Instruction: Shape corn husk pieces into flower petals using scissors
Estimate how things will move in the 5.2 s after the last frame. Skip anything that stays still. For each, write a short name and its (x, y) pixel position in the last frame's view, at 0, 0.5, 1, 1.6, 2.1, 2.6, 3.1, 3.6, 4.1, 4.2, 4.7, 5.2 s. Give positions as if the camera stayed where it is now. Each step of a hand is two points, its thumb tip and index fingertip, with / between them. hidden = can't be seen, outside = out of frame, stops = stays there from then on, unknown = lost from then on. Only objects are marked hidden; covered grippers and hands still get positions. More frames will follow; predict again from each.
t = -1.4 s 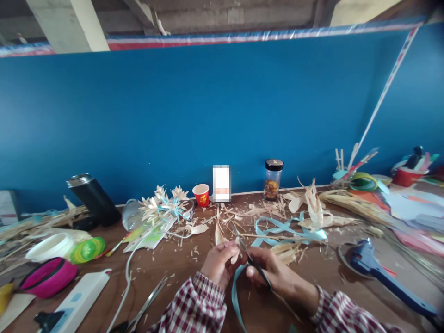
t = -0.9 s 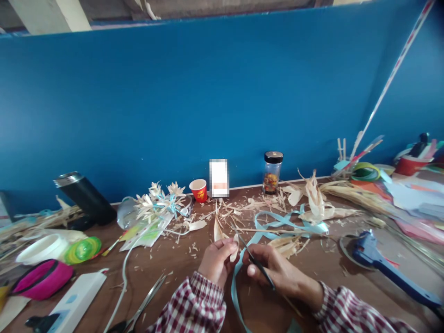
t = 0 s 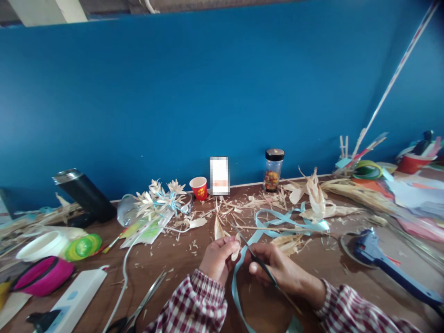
small black-handled scissors: (255, 257) (255, 257) (263, 233) (268, 229) (285, 231) (262, 262) (267, 264) (266, 268) (264, 269) (265, 268) (253, 269) (247, 276)
small corn husk petal: (236, 249) (236, 248) (234, 244) (225, 251) (234, 301) (242, 268) (249, 260) (249, 264) (245, 268) (246, 268) (239, 271) (230, 268)
left hand: (241, 242)/(236, 246) (241, 241)/(236, 247) (238, 237)/(235, 239) (230, 240)/(225, 244) (235, 294)/(230, 289) (245, 252)/(243, 252) (258, 256)/(250, 254) (254, 259)/(247, 255) (247, 258)/(242, 257) (248, 259)/(242, 257) (240, 258)/(236, 261) (231, 256)/(226, 258)
right hand: (250, 271)/(250, 270) (249, 269)/(251, 270) (258, 247)/(260, 237) (265, 240)/(266, 222) (280, 243)/(278, 232) (247, 279)/(250, 251) (255, 270)/(257, 252) (253, 276)/(255, 256) (251, 276)/(252, 258) (250, 276)/(250, 258) (249, 283)/(249, 262) (248, 291)/(250, 277)

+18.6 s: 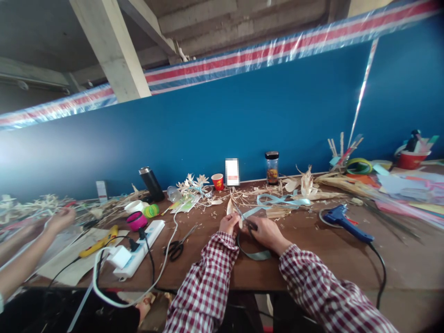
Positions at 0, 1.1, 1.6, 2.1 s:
small black-handled scissors: (248, 223) (252, 219) (254, 216) (262, 214)
right hand: (246, 227)/(249, 228) (243, 222)/(246, 216) (246, 220)/(250, 214) (251, 211)/(256, 206)

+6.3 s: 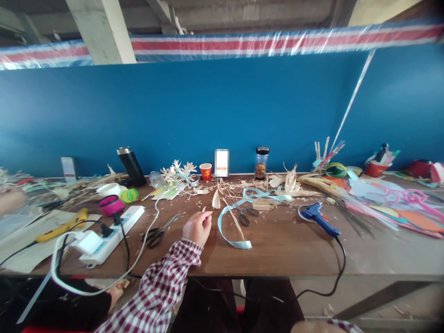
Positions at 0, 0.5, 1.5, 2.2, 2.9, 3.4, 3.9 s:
small black-handled scissors: (247, 215) (239, 206) (225, 192) stops
light blue ribbon: (238, 203) (238, 203) (231, 209) (228, 208) (240, 205) (249, 212) (253, 215)
left hand: (209, 216)/(212, 213) (225, 214)/(227, 210) (220, 216)/(226, 215) (229, 215)/(228, 210) (219, 211)/(220, 213) (213, 217)/(216, 217) (214, 229)/(220, 228)

